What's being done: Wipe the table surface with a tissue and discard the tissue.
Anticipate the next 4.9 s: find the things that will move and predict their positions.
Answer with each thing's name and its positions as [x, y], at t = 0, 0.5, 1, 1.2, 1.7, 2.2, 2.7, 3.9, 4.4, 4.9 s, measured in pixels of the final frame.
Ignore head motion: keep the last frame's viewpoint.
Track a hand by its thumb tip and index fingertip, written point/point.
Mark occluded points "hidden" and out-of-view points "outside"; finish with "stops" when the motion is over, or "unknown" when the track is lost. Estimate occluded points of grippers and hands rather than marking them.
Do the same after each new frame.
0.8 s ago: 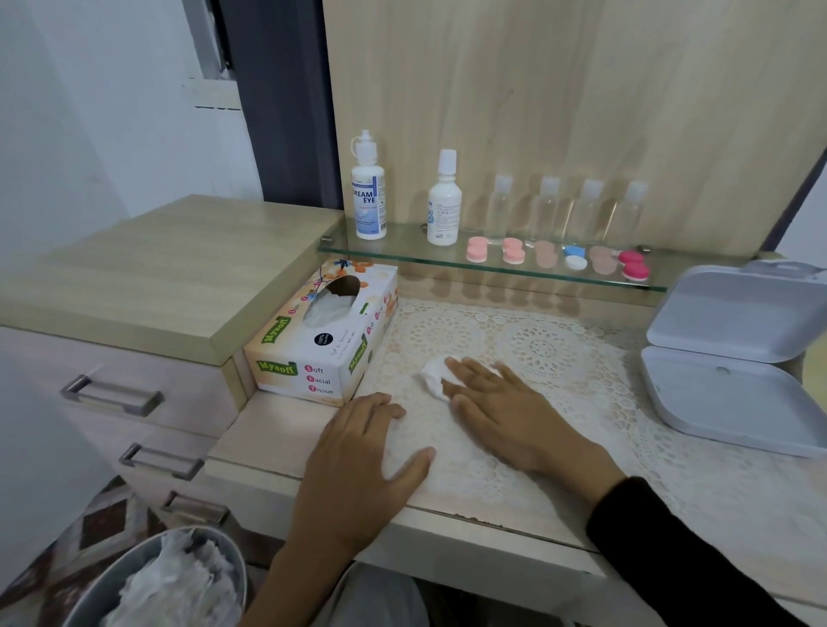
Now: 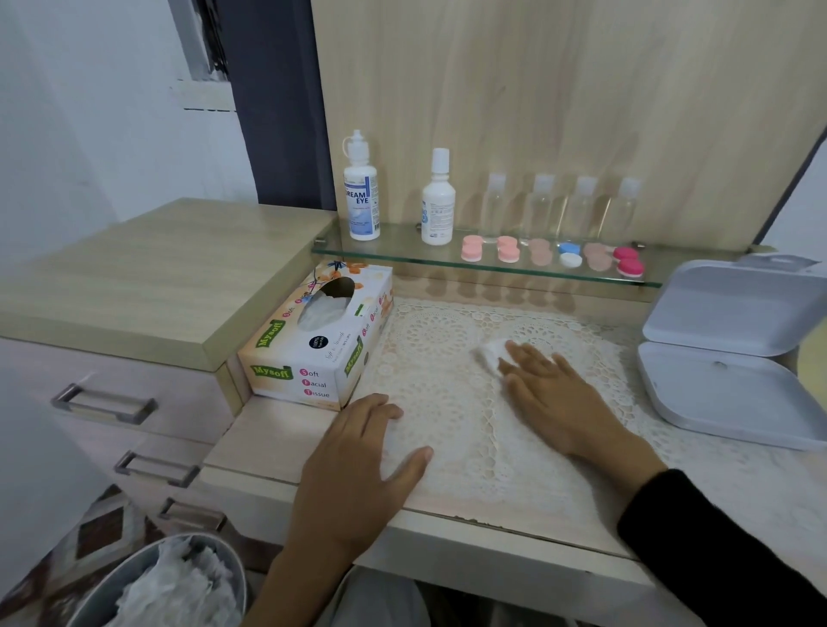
crumpled white tissue: [496, 354] [400, 377] [514, 360] [434, 402] [588, 419] [415, 402] [384, 377] [415, 384] [536, 347] [486, 429]
left hand: [429, 451]/[407, 414] [430, 450]/[403, 405] [428, 450]/[399, 396] [429, 449]/[399, 397] [425, 454]/[398, 393] [430, 452]/[401, 397] [427, 447]/[392, 380] stops
right hand: [513, 375]/[496, 352] [415, 390]/[398, 362] [522, 376]/[511, 351] [445, 428]/[428, 389] [627, 457]/[585, 408] [433, 427]/[408, 395] [401, 402]/[383, 387] [434, 408]/[415, 381] [545, 363]/[538, 345] [513, 468]/[481, 426]

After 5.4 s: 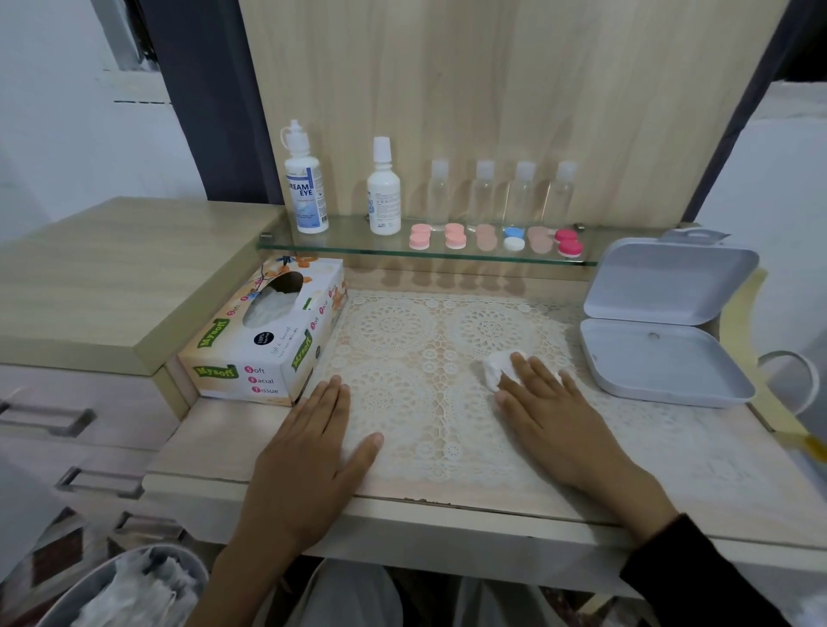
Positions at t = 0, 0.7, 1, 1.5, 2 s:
crumpled white tissue: [498, 370] [538, 426] [565, 416] [519, 442] [389, 442]
left hand: [372, 436]/[346, 370] [371, 435]/[345, 370] [371, 437]/[345, 371] [373, 435]/[358, 395] [286, 456]/[300, 427]
right hand: [507, 396]/[491, 357] [566, 471]/[529, 429] [581, 457]/[559, 396] [536, 455]/[518, 443] [415, 447]/[389, 434]

